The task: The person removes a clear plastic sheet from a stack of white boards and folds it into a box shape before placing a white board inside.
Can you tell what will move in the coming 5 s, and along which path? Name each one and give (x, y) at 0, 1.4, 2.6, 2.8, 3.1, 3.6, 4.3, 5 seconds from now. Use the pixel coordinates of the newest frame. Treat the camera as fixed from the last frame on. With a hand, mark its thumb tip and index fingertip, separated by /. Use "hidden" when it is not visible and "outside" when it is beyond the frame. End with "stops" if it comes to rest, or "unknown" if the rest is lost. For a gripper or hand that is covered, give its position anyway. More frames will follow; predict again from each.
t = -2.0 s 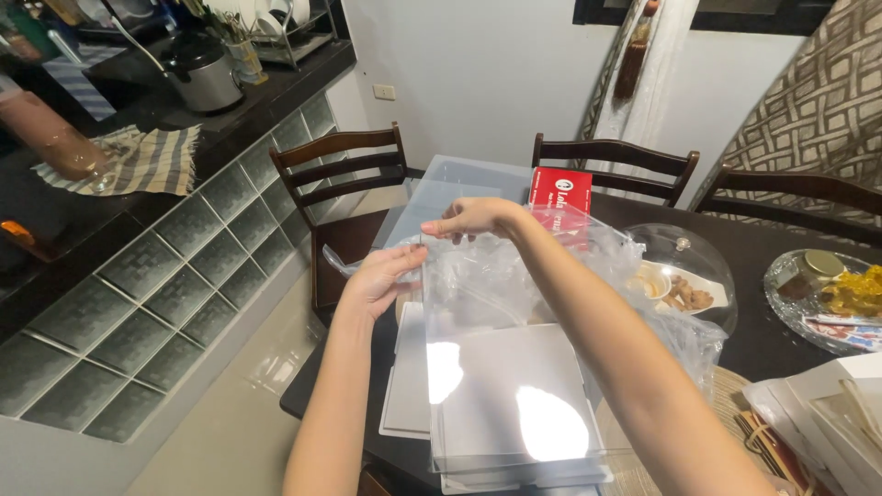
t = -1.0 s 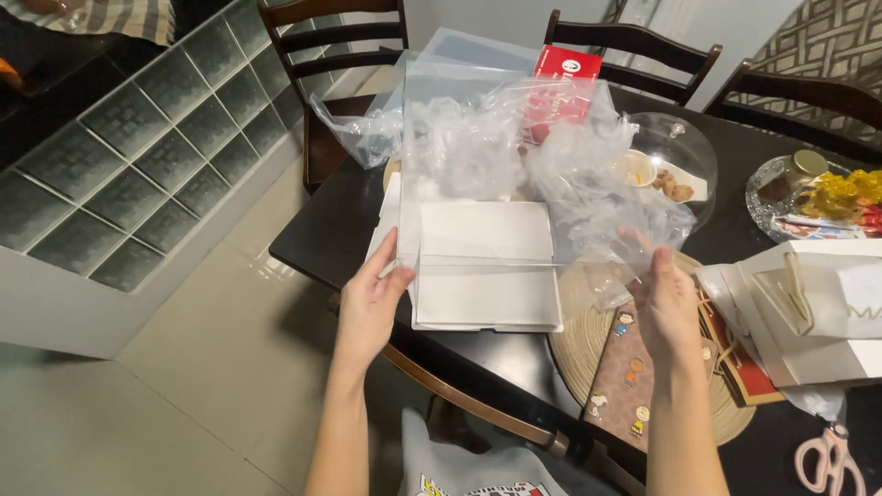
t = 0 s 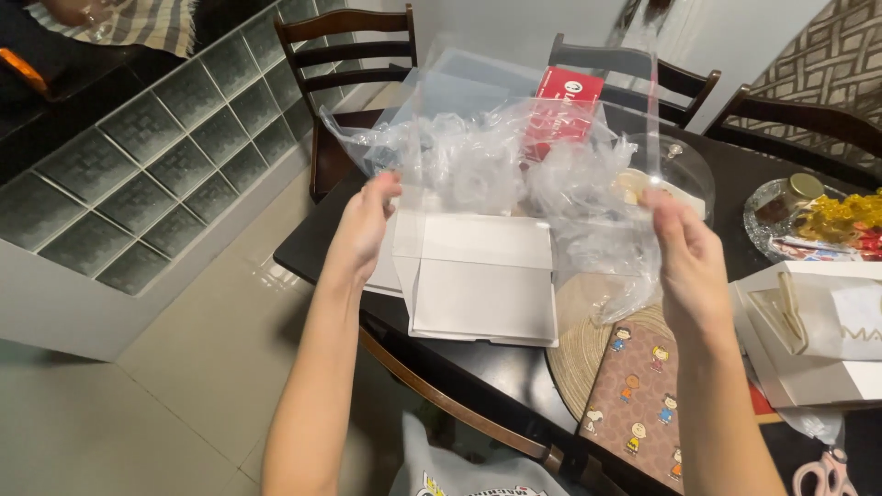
clear plastic box lid: (531, 158) (448, 146) (449, 143) (441, 138) (443, 136) (445, 140) (445, 135) (483, 177)
left hand: (382, 176)/(403, 184) (385, 201)/(409, 203) (386, 214)/(409, 216) (375, 210)/(399, 215) (377, 209)/(402, 215) (382, 210)/(414, 215) (367, 215)/(389, 223) (400, 230)/(418, 233)
right hand: (666, 210)/(644, 198) (491, 223)/(473, 227) (438, 242)/(441, 249) (446, 235)/(448, 240) (420, 250)/(429, 247) (419, 241)/(448, 236) (483, 205)/(482, 210) (469, 274)/(466, 276)

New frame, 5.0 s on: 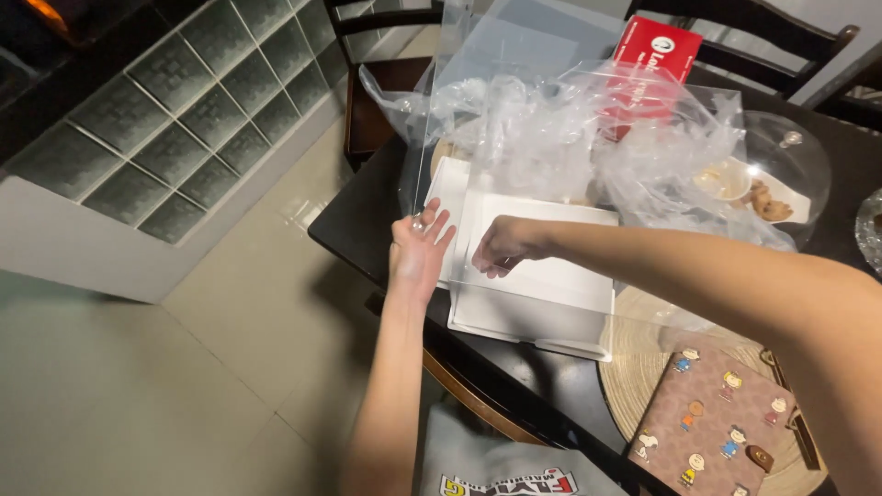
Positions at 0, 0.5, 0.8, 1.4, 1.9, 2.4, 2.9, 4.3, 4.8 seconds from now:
clear plastic box lid: (503, 158) (505, 166) (504, 168) (506, 170) (507, 170) (505, 172) (498, 153) (472, 142) (603, 189)
left hand: (409, 216)/(428, 220) (411, 220)/(431, 230) (413, 224)/(433, 233) (405, 230)/(424, 238) (411, 233)/(430, 240) (418, 235)/(432, 232) (410, 227)/(430, 215) (383, 228)/(401, 207) (434, 212)/(442, 236)
right hand: (481, 263)/(479, 265) (458, 278)/(460, 280) (456, 278)/(458, 281) (458, 274)/(459, 283) (455, 272)/(456, 279) (447, 275)/(441, 277) (465, 236)/(436, 233) (502, 205)/(501, 210) (778, 284)/(768, 291)

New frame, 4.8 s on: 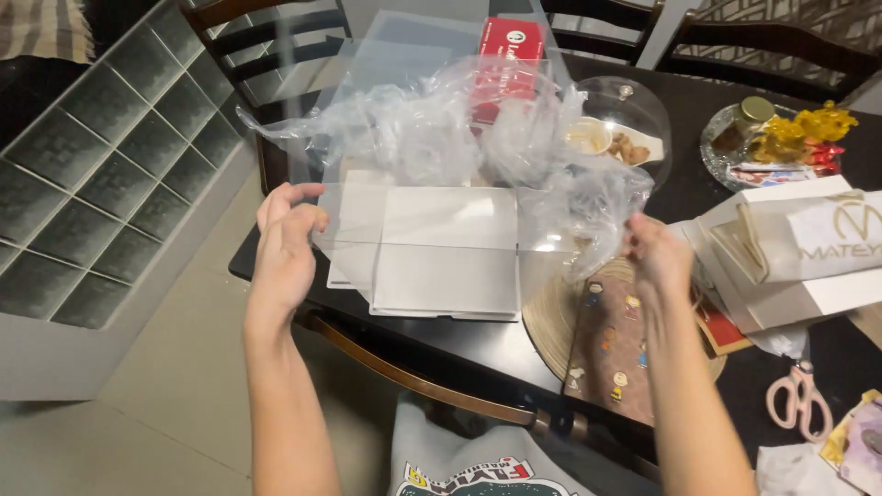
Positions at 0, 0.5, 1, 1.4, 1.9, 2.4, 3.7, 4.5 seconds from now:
clear plastic box lid: (448, 158) (483, 166) (426, 175) (453, 159) (496, 140) (466, 145) (477, 184) (444, 138)
clear box with white base: (448, 237) (448, 237) (448, 237) (448, 237) (448, 237) (448, 237) (448, 237) (437, 262)
left hand: (305, 211)/(324, 233) (412, 213)/(389, 185) (620, 339)/(630, 326) (615, 343)/(631, 329) (384, 161)/(368, 153) (376, 177)/(364, 156) (355, 241)/(350, 206) (332, 267)/(286, 222)
right hand: (637, 215)/(633, 223) (619, 248)/(619, 249) (607, 278)/(614, 252) (660, 250)/(659, 239) (601, 153)/(609, 132) (590, 160)/(609, 132) (609, 273)/(600, 274) (524, 295)/(510, 289)

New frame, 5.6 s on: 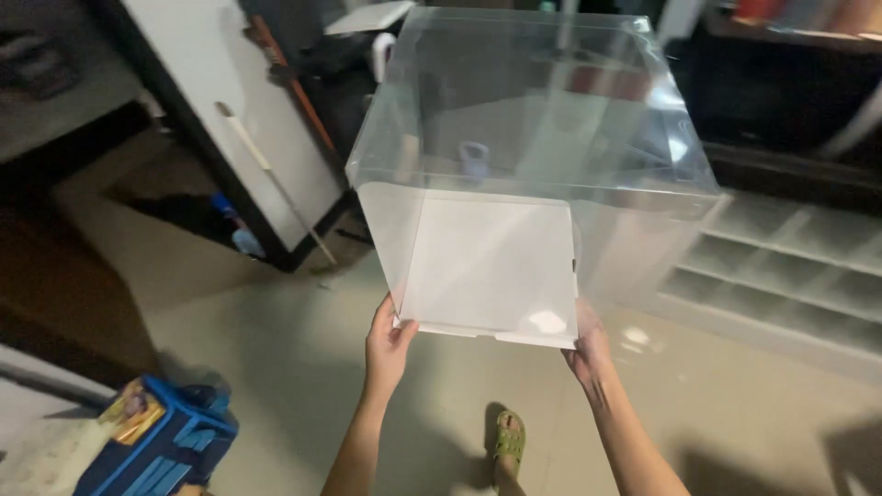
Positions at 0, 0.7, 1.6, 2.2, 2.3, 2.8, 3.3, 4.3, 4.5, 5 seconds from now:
clear plastic box lid: (524, 96) (167, 167) hidden hidden hidden hidden hidden hidden hidden hidden
clear box with white base: (499, 220) (275, 288) outside (395, 62) (395, 62) hidden hidden hidden hidden hidden
left hand: (418, 320)/(401, 289) (333, 424)/(288, 445) (440, 484)/outside (498, 187)/(496, 167) (472, 181)/(468, 161) (532, 185)/(536, 163) (604, 211)/(615, 187) (842, 226)/(839, 232) (872, 335)/outside outside
right hand: (577, 300)/(568, 295) (397, 261)/(381, 269) outside (551, 233)/(555, 227) (531, 212)/(532, 205) (577, 210)/(576, 204) (647, 264)/(651, 258) outside outside outside

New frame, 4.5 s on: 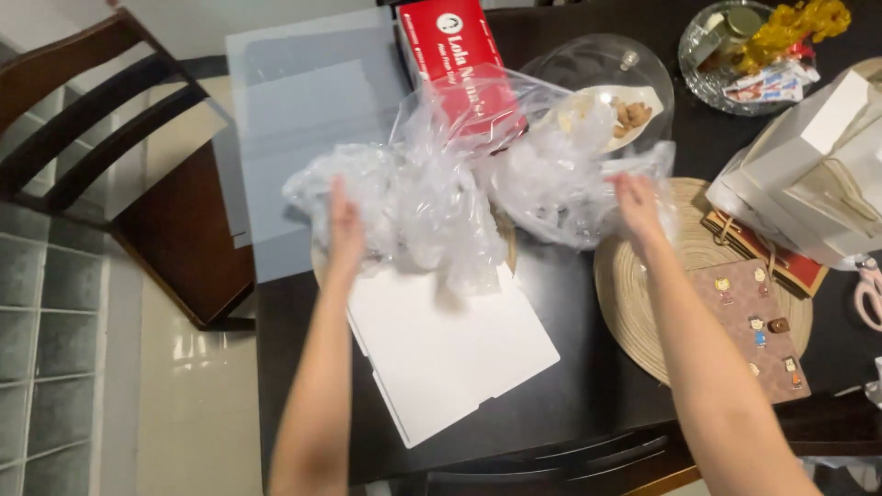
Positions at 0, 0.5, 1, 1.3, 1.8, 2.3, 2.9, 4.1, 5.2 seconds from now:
crumpled clear plastic film: (475, 186) (605, 192) (623, 164) (633, 164) (678, 158) (661, 168) (626, 211) stops
white square board: (448, 342) (448, 342) (448, 342) (448, 342) (448, 342) (448, 342) (448, 342) (394, 316) (392, 319)
flat translucent plastic sheet with flaps: (303, 149) (303, 149) (303, 149) (303, 149) (303, 149) (303, 149) (300, 130) (386, 350) (382, 352)
left hand: (356, 205)/(340, 180) (601, 250)/(597, 212) (584, 243)/(598, 223) (578, 254)/(631, 177) (614, 218)/(635, 179) (626, 212)/(658, 164) (273, 209)/(230, 203) (359, 343)/(357, 312) (423, 250)/(437, 240)
right hand: (618, 177)/(612, 179) (633, 269)/(609, 270) (602, 277)/(618, 202) (595, 256)/(609, 228) (640, 246)/(676, 165) (646, 237)/(673, 185) (494, 270)/(486, 241) (461, 317)/(469, 271) (443, 302)/(445, 242)

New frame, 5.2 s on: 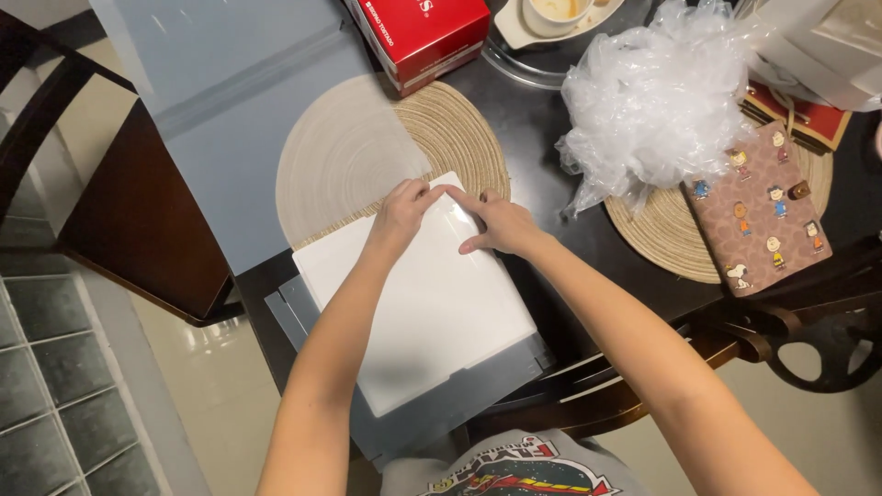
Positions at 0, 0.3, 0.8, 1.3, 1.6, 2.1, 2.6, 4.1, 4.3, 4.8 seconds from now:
flat translucent plastic sheet with flaps: (409, 324) (411, 325) (412, 325) (412, 326) (412, 324) (407, 324) (385, 320) (392, 345) (389, 341) (401, 351)
left hand: (427, 206)/(440, 191) (424, 207)/(436, 191) (430, 204)/(437, 194) (435, 201)/(435, 195) (434, 215)/(437, 209) (453, 251)/(437, 228) (387, 266)/(389, 267) (424, 292)/(428, 281) (407, 279)/(412, 271) (434, 274)/(419, 250)
right hand: (463, 258)/(448, 191) (462, 258)/(448, 191) (463, 258)/(448, 190) (463, 260)/(447, 191) (461, 257)/(447, 190) (456, 256)/(439, 201) (446, 263)/(456, 218) (470, 258)/(468, 236) (467, 257)/(466, 226) (460, 231)/(461, 226)

